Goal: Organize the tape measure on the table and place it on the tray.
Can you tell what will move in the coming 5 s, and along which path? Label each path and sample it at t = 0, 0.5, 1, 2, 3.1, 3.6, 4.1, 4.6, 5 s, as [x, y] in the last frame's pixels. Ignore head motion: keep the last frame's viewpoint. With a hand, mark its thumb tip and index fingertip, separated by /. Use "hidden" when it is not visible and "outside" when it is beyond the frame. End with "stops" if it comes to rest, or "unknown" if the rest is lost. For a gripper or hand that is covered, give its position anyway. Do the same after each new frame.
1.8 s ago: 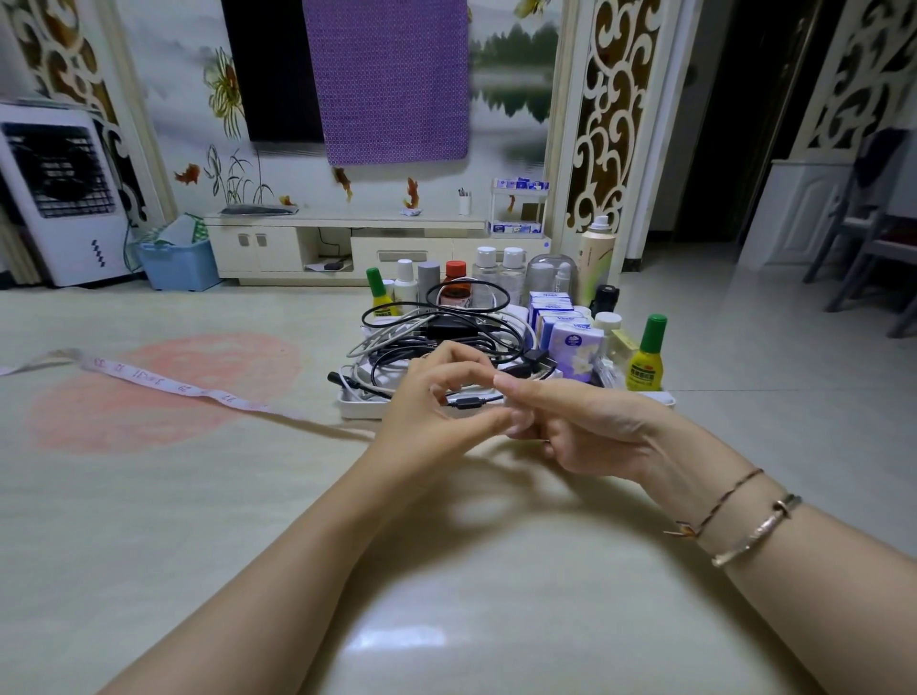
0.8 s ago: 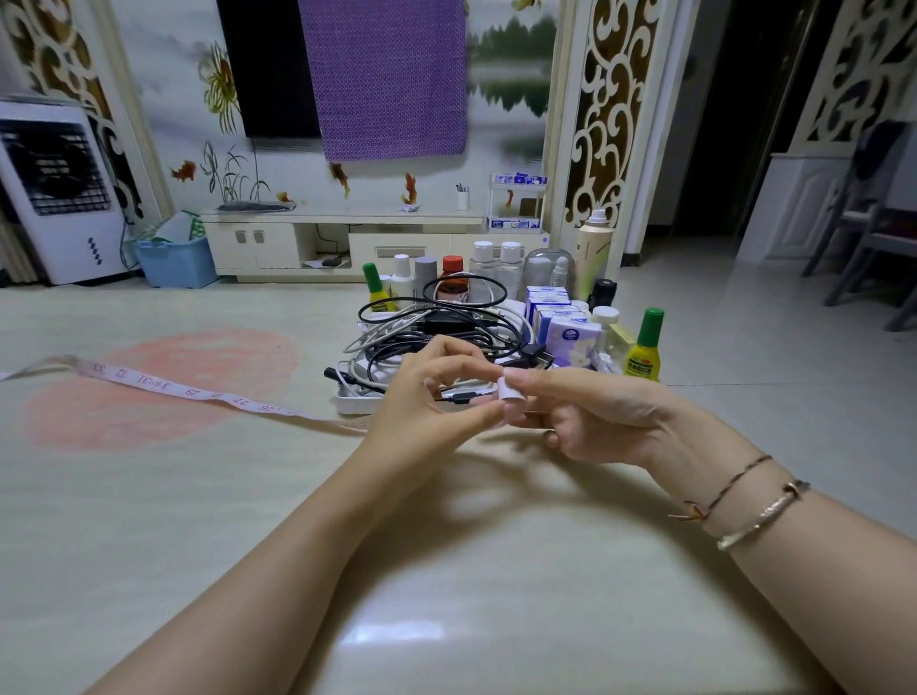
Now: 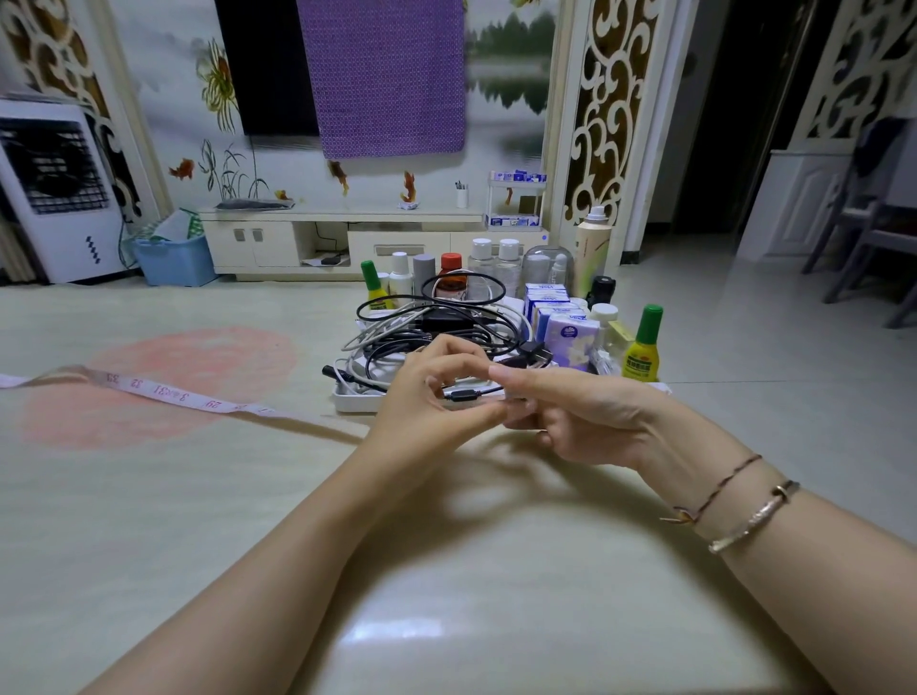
white and pink soft tape measure: [512, 400] [512, 388] [511, 396] [508, 389] [504, 390] [502, 383] [507, 399] [499, 381] [496, 387]
left hand: [533, 406]/[522, 383] [522, 403]/[514, 381] [521, 405]/[516, 379] [517, 399]/[512, 373] [527, 402]/[514, 374] [510, 402]/[510, 373] [514, 408]/[512, 382] [514, 401]/[505, 380] [517, 398]/[515, 370]
right hand: [487, 381]/[459, 395] [494, 364]/[462, 401] [495, 378]/[474, 401] [498, 370]/[467, 382] [494, 382]/[468, 394] [491, 375]/[464, 391] [492, 380]/[470, 396] [494, 384]/[470, 396] [496, 391]/[480, 407]

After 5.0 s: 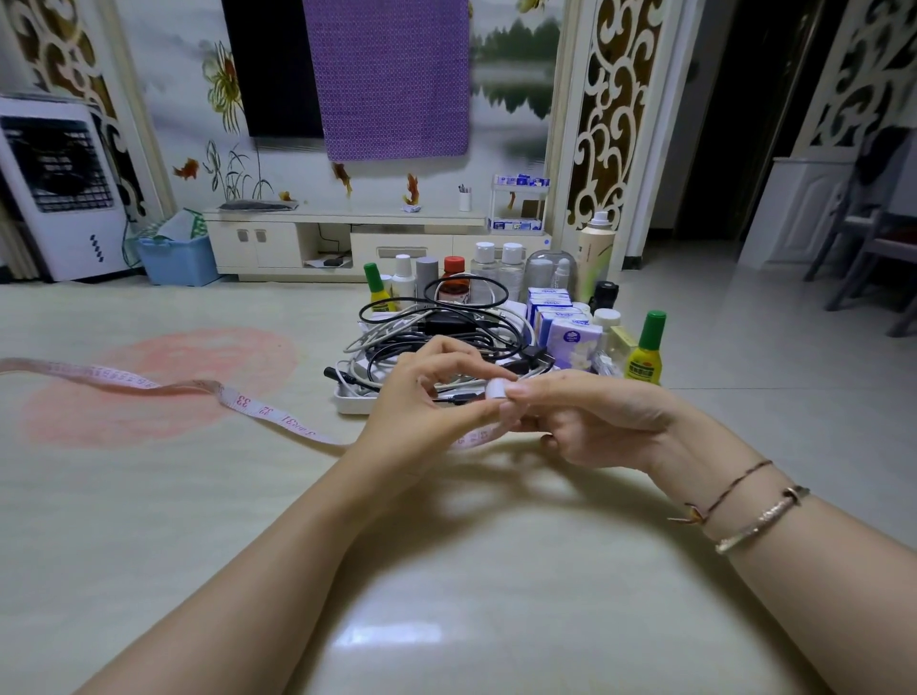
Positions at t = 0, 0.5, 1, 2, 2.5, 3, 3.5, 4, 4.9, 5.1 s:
white and pink soft tape measure: [499, 391] [504, 392] [504, 391] [503, 395] [504, 393] [510, 411] [503, 390] [505, 397] [496, 369] [485, 359]
left hand: [520, 403]/[518, 374] [515, 405]/[508, 382] [526, 406]/[516, 382] [518, 405]/[513, 380] [523, 403]/[518, 379] [530, 411]/[517, 388] [513, 402]/[511, 379] [519, 404]/[516, 377] [499, 380]/[501, 366] [488, 370]/[492, 353]
right hand: [498, 395]/[482, 411] [496, 391]/[469, 399] [501, 383]/[481, 401] [499, 388]/[475, 401] [504, 387]/[473, 395] [493, 394]/[473, 410] [502, 382]/[472, 393] [499, 391]/[476, 406] [510, 390]/[490, 387] [508, 367]/[501, 355]

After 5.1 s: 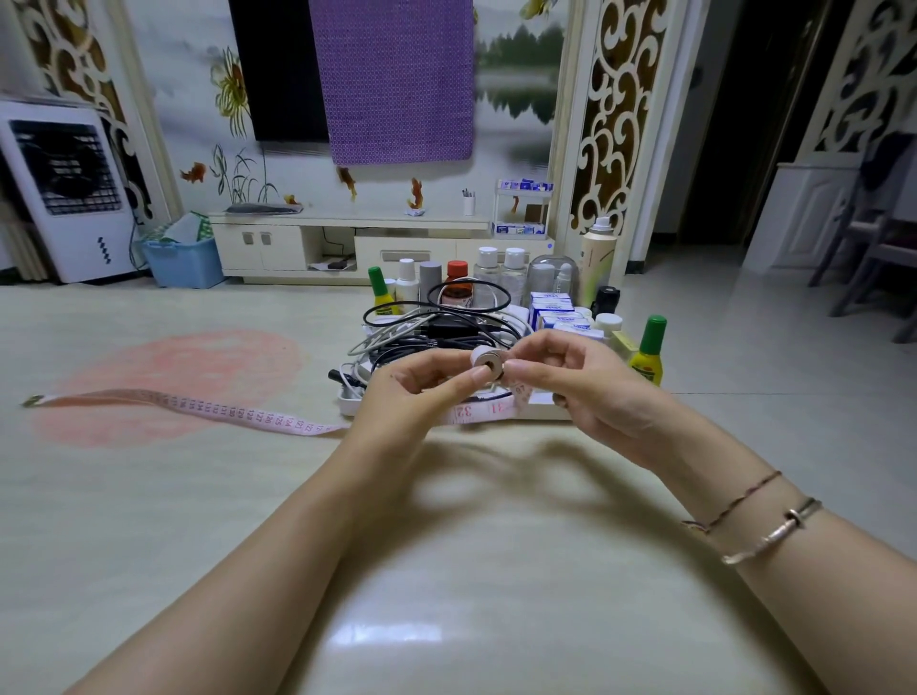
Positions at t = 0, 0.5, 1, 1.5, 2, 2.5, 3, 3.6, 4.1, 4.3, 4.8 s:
white and pink soft tape measure: [487, 363] [492, 371] [496, 386] [493, 393] [501, 393] [508, 393] stops
left hand: [489, 373]/[494, 357] [495, 383]/[491, 368] [502, 399]/[500, 376] [513, 406]/[506, 378] [512, 407]/[510, 382] [517, 402]/[513, 381] [521, 414]/[514, 389] stops
right hand: [509, 371]/[503, 359] [496, 384]/[496, 375] [489, 382]/[482, 409] [496, 391]/[500, 418] [492, 383]/[480, 406] [500, 387]/[484, 416] [495, 390]/[491, 418] [501, 382]/[480, 412] [497, 390]/[482, 420] [502, 385]/[484, 410] [500, 384]/[481, 411]

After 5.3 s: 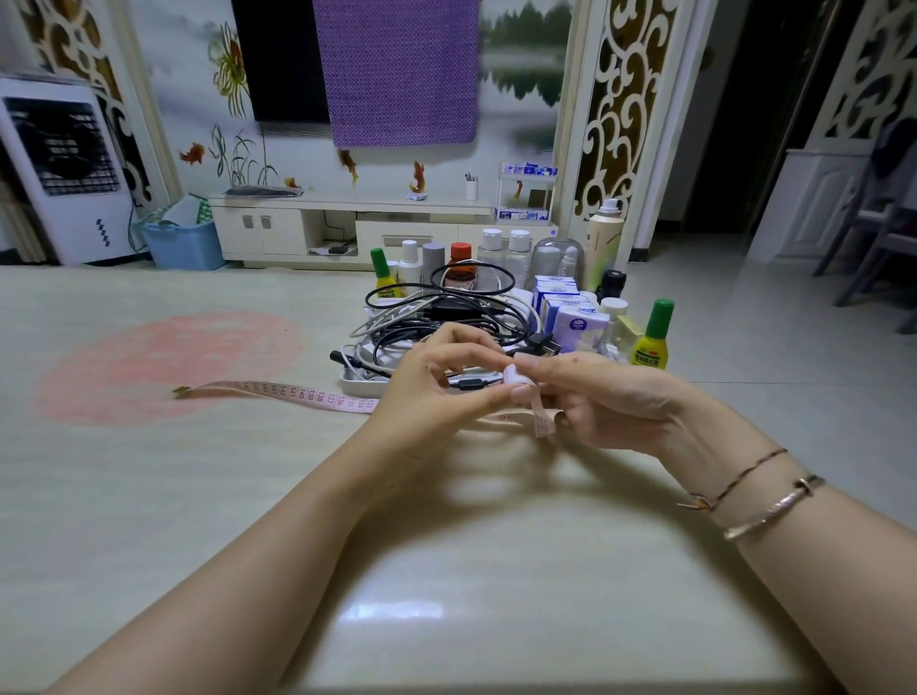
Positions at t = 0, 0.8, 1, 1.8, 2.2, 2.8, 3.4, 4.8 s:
right hand: [508, 366]/[488, 390] [502, 366]/[475, 390] [510, 360]/[477, 380] [505, 358]/[498, 399] [500, 367]/[489, 396] [507, 362]/[476, 378] [510, 354]/[478, 374] [503, 348]/[481, 381]

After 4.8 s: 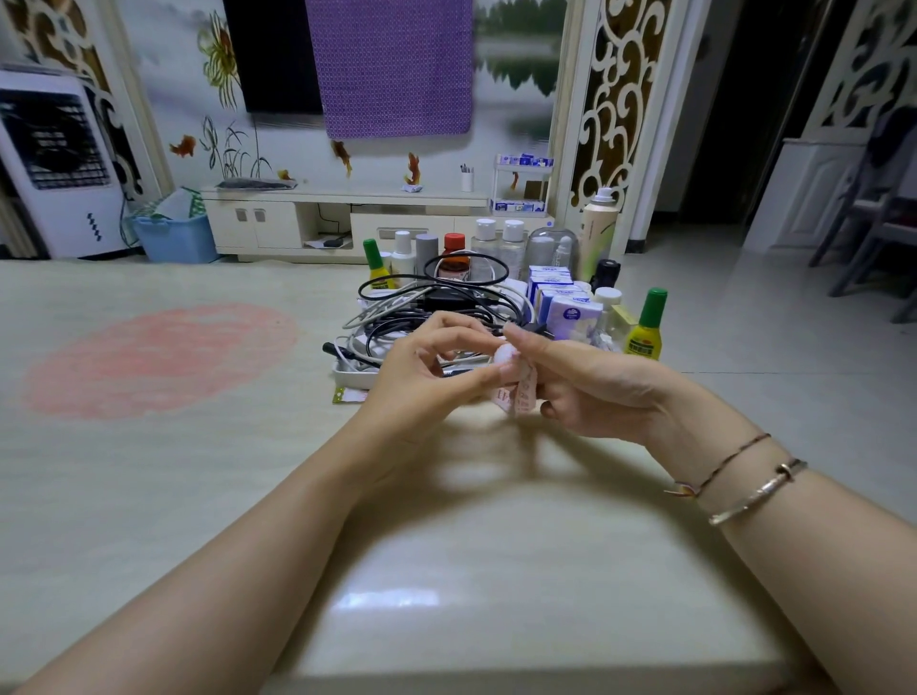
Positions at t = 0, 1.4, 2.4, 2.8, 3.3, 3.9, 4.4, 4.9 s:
white and pink soft tape measure: [509, 361] [514, 364] [513, 360] [504, 348] [504, 337] [509, 352] [512, 355] [517, 355]
left hand: [516, 370]/[512, 352] [521, 375]/[515, 353] [524, 380]/[518, 350] [516, 363]/[506, 336] [514, 355]/[506, 327] [524, 377]/[518, 347] stops
right hand: [494, 336]/[473, 370] [496, 343]/[485, 383] [506, 347]/[487, 382] [511, 341]/[477, 366] [513, 349]/[490, 354] [512, 355]/[505, 374] [515, 357]/[499, 371] [510, 351]/[498, 367]

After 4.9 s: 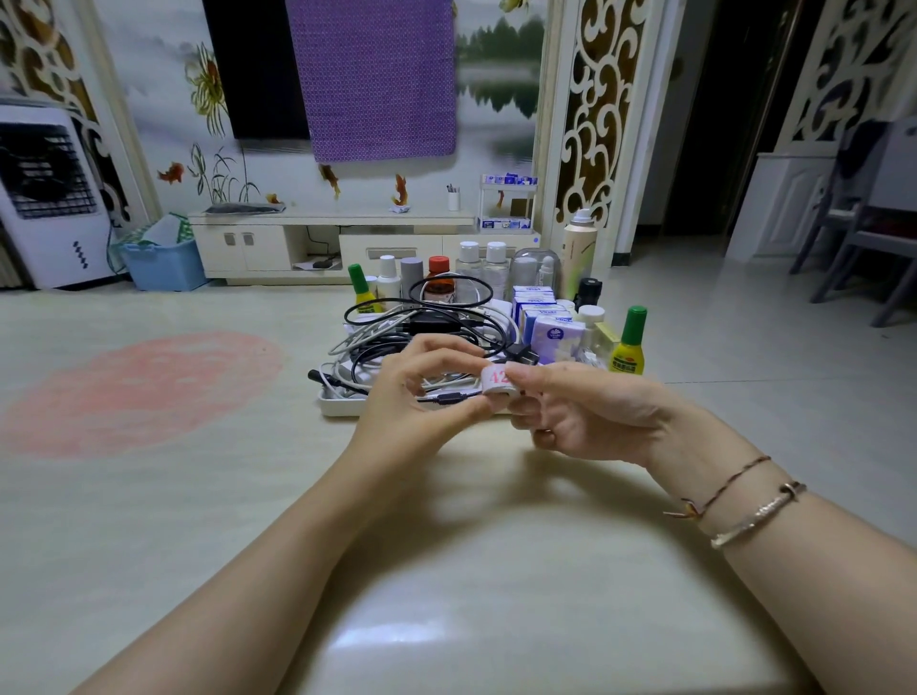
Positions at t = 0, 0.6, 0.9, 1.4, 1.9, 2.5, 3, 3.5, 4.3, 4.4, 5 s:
white and pink soft tape measure: [499, 380] [496, 389] [492, 368] [499, 368] [491, 391] [488, 379] [508, 357] [557, 340] [565, 353] [564, 354] [552, 372]
left hand: [514, 401]/[501, 375] [512, 401]/[505, 375] [487, 372]/[485, 353] [497, 390]/[483, 370] [497, 407]/[485, 389] [497, 397]/[490, 374] [520, 370]/[510, 351] [556, 355]/[561, 321] [551, 362]/[562, 329] [549, 362]/[551, 330] [538, 360]/[553, 358]
right hand: [491, 376]/[481, 392] [489, 380]/[494, 406] [513, 392]/[493, 392] [507, 386]/[497, 389] [499, 397]/[505, 401] [507, 389]/[497, 381] [521, 367]/[530, 359] [574, 348]/[570, 332] [569, 359]/[568, 337] [561, 358]/[561, 339] [546, 360]/[563, 357]

